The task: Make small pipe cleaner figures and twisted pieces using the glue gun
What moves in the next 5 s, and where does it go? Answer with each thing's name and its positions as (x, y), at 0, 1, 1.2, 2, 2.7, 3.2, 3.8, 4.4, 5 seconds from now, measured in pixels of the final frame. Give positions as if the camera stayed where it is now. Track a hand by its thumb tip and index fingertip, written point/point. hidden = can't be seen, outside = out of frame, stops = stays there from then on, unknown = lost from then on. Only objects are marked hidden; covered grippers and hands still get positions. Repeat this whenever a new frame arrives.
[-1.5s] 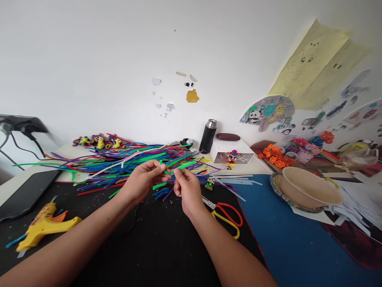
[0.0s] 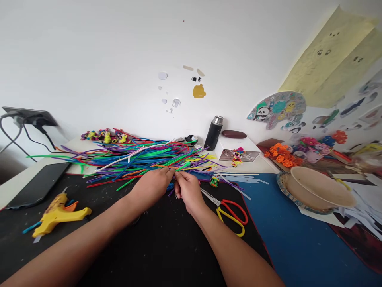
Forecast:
left hand: (164, 179)/(174, 171) (163, 170)/(175, 169) (161, 172)/(173, 171) (172, 173)/(172, 180) (178, 175)/(173, 183) (173, 167)/(170, 172) (174, 167)/(169, 174) (174, 169)/(176, 171) (174, 172)/(172, 173)
right hand: (175, 171)/(177, 185) (177, 165)/(179, 181) (177, 165)/(179, 175) (179, 163)/(184, 177) (181, 162)/(184, 173) (176, 166)/(176, 174) (173, 168)/(170, 178) (172, 169)/(169, 186) (173, 170)/(170, 185)

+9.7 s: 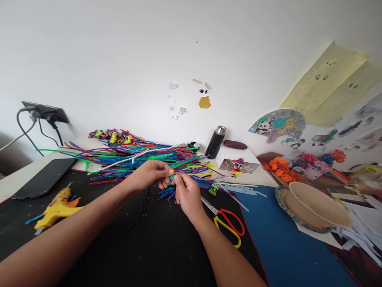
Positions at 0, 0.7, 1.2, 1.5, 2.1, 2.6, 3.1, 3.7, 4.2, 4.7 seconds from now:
short green pipe cleaner piece: (173, 177) (175, 176) (176, 177) (176, 178) (177, 177) hidden hidden hidden (159, 188) (159, 189)
left hand: (179, 175)/(170, 179) (179, 171)/(166, 180) (172, 178)/(176, 182) (171, 179)/(170, 187) (178, 178)/(172, 185) (170, 178)/(174, 183) (172, 180)/(175, 185) (159, 183)/(156, 185) (155, 191)/(154, 191) (156, 189)/(155, 192)

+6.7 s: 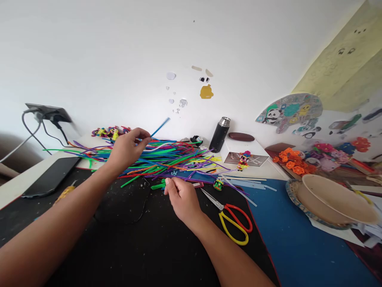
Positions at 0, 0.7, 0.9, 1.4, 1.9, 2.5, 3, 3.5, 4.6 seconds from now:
long blue pipe cleaner: (149, 137) (166, 167) (163, 165) (165, 175) (175, 164) (175, 157) (164, 152) (176, 156) (180, 175)
left hand: (152, 139)/(151, 139) (161, 168)/(162, 172) (158, 164)/(159, 165) (158, 173)/(161, 175) (147, 164)/(148, 165) (167, 154)/(172, 156) (159, 143)/(159, 145) (170, 151)/(171, 153) (177, 169)/(171, 176)
right hand: (168, 180)/(167, 196) (174, 172)/(169, 172) (174, 172)/(167, 180) (174, 172)/(165, 177) (202, 161)/(186, 165) (208, 157)/(190, 167) (201, 158)/(185, 166) (193, 161)/(189, 174) (177, 170)/(175, 186)

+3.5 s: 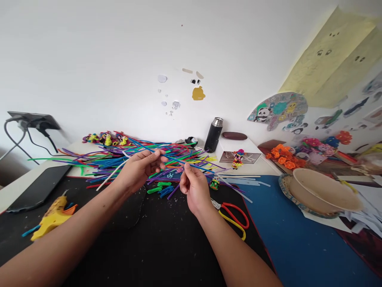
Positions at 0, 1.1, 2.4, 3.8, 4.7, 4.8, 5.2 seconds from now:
long blue pipe cleaner: (169, 158) (174, 177) (152, 185) (162, 168) (161, 164) (161, 164) (164, 167)
left hand: (163, 153)/(164, 155) (170, 171)/(165, 178) (161, 166)/(157, 174) (153, 149)/(155, 156) (148, 145)/(147, 153) (148, 145)/(148, 152) (153, 151)/(152, 158)
right hand: (186, 162)/(183, 175) (171, 172)/(170, 188) (149, 195)/(156, 211) (169, 173)/(174, 190) (166, 179)/(167, 183) (165, 179)/(169, 176) (167, 177)/(171, 177)

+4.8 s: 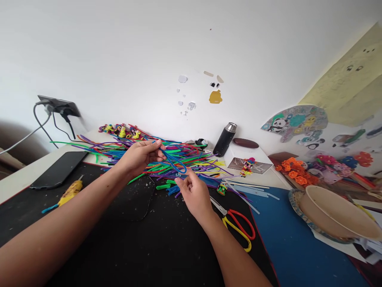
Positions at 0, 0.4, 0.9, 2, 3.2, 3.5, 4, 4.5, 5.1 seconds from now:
long blue pipe cleaner: (174, 162) (176, 166) (175, 168) (174, 168) stops
left hand: (164, 142)/(163, 149) (167, 148)/(166, 155) (169, 150)/(168, 156) (167, 150)/(165, 157) (167, 151)/(166, 157) (168, 148)/(168, 156) (168, 146)/(169, 156) (170, 149)/(168, 158) (169, 150)/(167, 158)
right hand: (177, 177)/(180, 175) (179, 176)/(181, 176) (179, 176)/(180, 183) (177, 177)/(180, 178) (176, 180)/(178, 178) (178, 178)/(176, 178) (177, 179)/(173, 178) (177, 179)/(174, 182) (176, 180)/(174, 191)

